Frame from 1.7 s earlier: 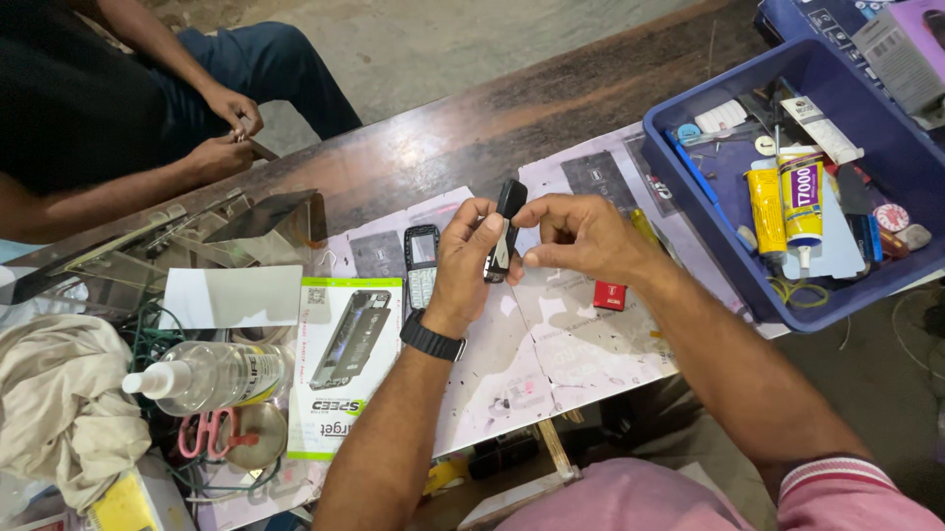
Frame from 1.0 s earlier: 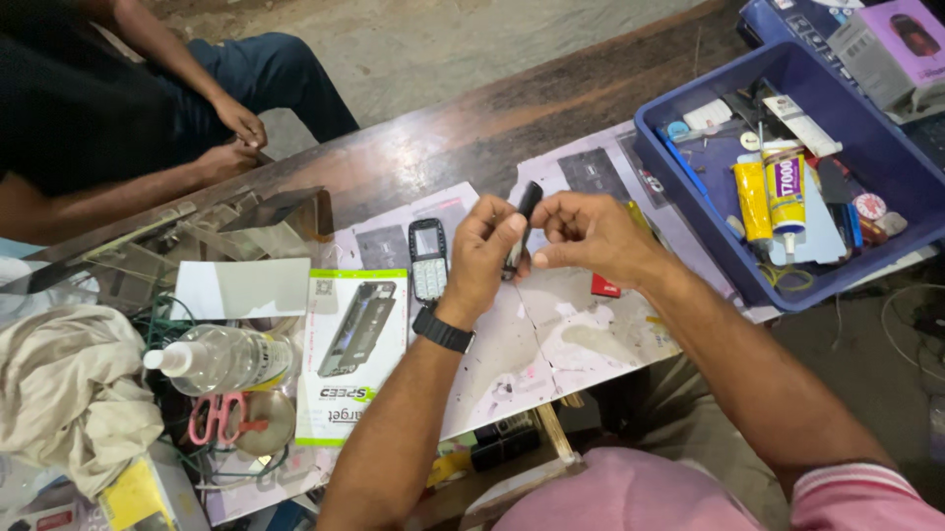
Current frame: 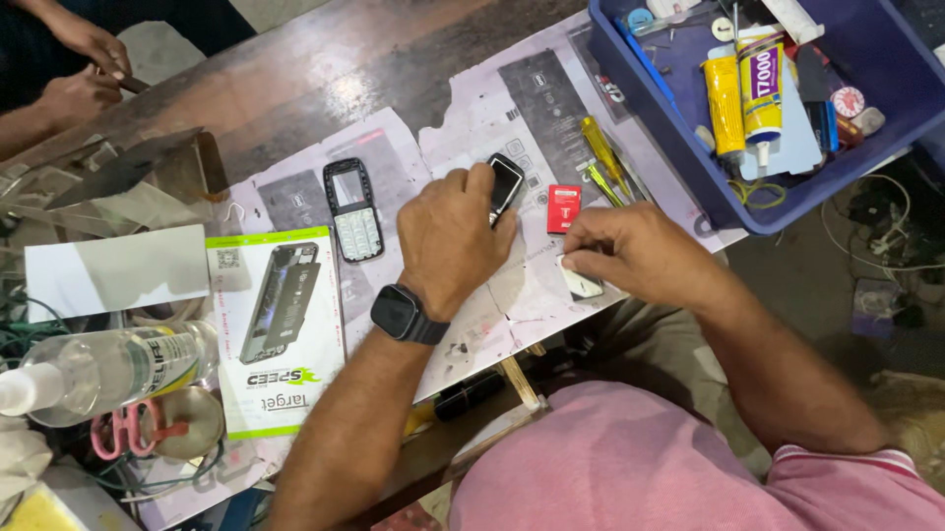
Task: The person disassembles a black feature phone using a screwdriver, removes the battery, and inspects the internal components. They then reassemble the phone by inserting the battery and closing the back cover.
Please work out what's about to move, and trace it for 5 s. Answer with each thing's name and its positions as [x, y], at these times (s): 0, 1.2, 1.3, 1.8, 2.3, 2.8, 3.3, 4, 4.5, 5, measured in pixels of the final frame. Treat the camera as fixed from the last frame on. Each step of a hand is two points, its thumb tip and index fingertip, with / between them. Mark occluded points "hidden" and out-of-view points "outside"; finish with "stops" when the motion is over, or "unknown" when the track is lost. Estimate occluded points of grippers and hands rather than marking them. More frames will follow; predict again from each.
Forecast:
white phone battery: [580, 277] [517, 272] [510, 273] [503, 264] [480, 240] [482, 180] [449, 278] hidden hidden hidden
dark blue feature phone: [470, 395] [470, 395] [470, 395] [466, 405] [460, 421] [449, 279] [424, 280] [437, 278] [429, 292] [467, 433]
wooden drawer: [413, 450] [413, 450] [319, 504] [319, 502] [312, 506] stops
left hand: [514, 214]/[486, 190] [455, 467]/[437, 462] [415, 469]/[408, 465] [447, 382]/[448, 372] [430, 459]/[417, 433] [429, 272]/[416, 255] [421, 286]/[420, 288] [441, 287]/[430, 274] [422, 285]/[420, 281] [404, 298]/[399, 302]
right hand: [570, 263]/[575, 254] [528, 282]/[526, 276] [537, 284]/[527, 269] [523, 267]/[519, 261] [493, 248]/[483, 228] [490, 194]/[490, 185] [477, 302]/[466, 287] [485, 298]/[450, 279] [453, 309]/[437, 282] [492, 395]/[495, 386]

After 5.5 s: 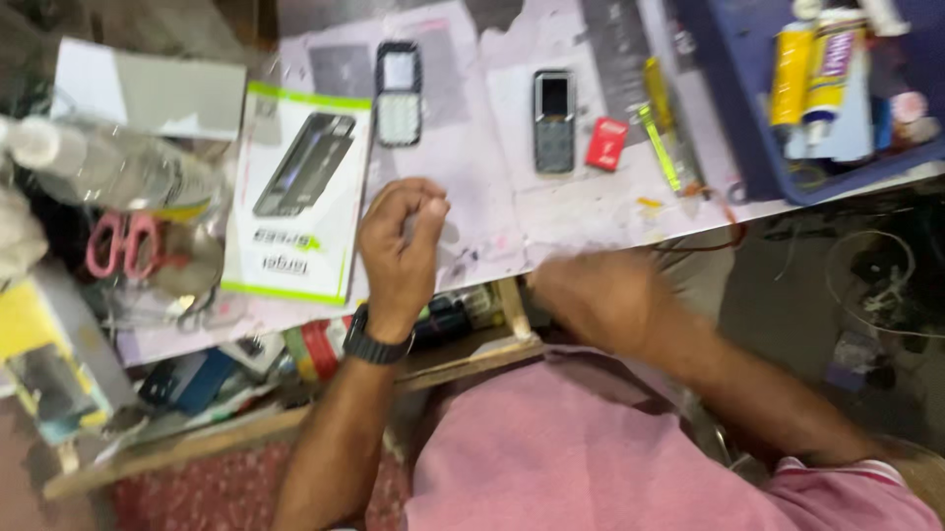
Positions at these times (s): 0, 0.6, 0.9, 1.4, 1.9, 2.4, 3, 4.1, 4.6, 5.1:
black feature phone body: [554, 121] [554, 121] [554, 121] [554, 121] [554, 121] [545, 113] [498, 120] [472, 19] [492, 32] [513, 43]
phone front cover with keypad: [397, 93] [397, 93] [397, 93] [400, 94] [597, 62] [544, 86] [498, 68] hidden hidden hidden
left hand: [439, 200]/[436, 212] [452, 215]/[443, 227] [448, 211]/[439, 224] [451, 207]/[444, 220] [452, 213]/[445, 228] [458, 208]/[448, 223] [447, 90]/[531, 85] [417, 20]/[513, 4] [489, 37]/[512, 19] [509, 42]/[523, 33]
right hand: [549, 301]/[548, 284] [545, 123]/[571, 55] [414, 127]/[419, 45] [402, 119]/[412, 73] [609, 93]/[604, 53] [531, 127]/[565, 32] [491, 143]/[520, 38] [498, 83]/[507, 17] [535, 80]/[528, 63] [544, 92]/[543, 94]

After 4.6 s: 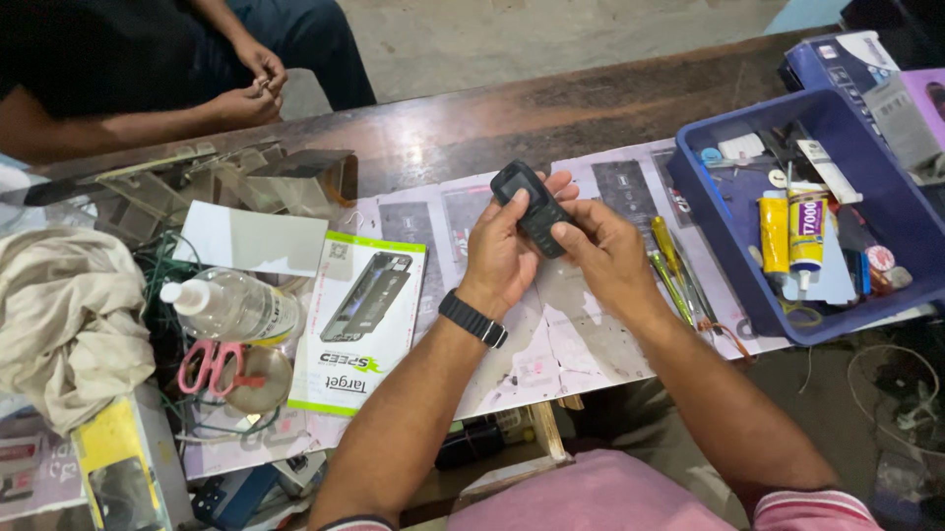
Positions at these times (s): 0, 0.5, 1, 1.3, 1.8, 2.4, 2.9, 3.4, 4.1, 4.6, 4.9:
black feature phone body: [533, 209] [552, 214] [542, 217] [563, 225] [576, 231] [572, 229] [565, 234] [574, 240] [566, 245] [585, 234] [593, 235]
red phone battery: [629, 281] [629, 281] [629, 281] [639, 282] [638, 258] [619, 261] [630, 261] [572, 260] [564, 264] [577, 256] [587, 266]
left hand: [520, 192]/[538, 178] [537, 198]/[546, 187] [528, 205]/[540, 197] [547, 211]/[566, 204] [533, 201]/[589, 218] [531, 203]/[591, 218] [532, 207]/[590, 220] [544, 212]/[596, 231] [542, 216]/[593, 234] [567, 228]/[590, 217] [582, 243]/[597, 213]
right hand: [557, 227]/[551, 212] [563, 233]/[562, 233] [637, 271]/[638, 242] [624, 308]/[635, 267] [649, 251]/[627, 237] [636, 255]/[616, 241] [637, 267]/[643, 236] [584, 264]/[586, 242] [572, 267]/[574, 249] [574, 263]/[628, 201] [587, 260]/[621, 210]

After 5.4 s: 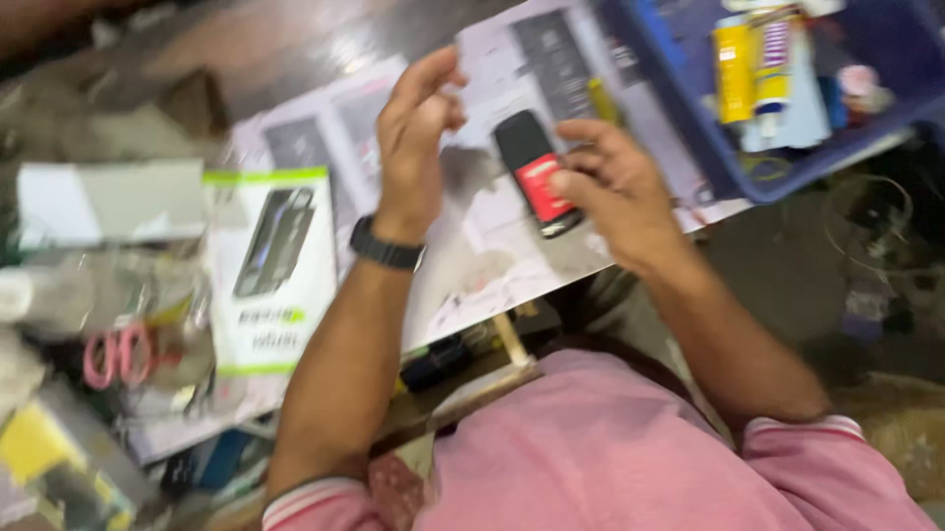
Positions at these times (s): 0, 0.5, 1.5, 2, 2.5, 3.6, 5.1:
black feature phone body: [536, 173] [459, 334] [401, 371] [401, 371] [401, 371] [401, 371] hidden
red phone battery: [545, 187] [476, 342] [425, 361] [425, 361] [425, 361] [425, 361] hidden
right hand: [555, 183]/[558, 132] [488, 331]/[470, 309] [422, 325]/[382, 300] [431, 237]/[414, 197] [416, 253]/[395, 208] [546, 139]/[557, 56] [346, 66]/[335, 14]

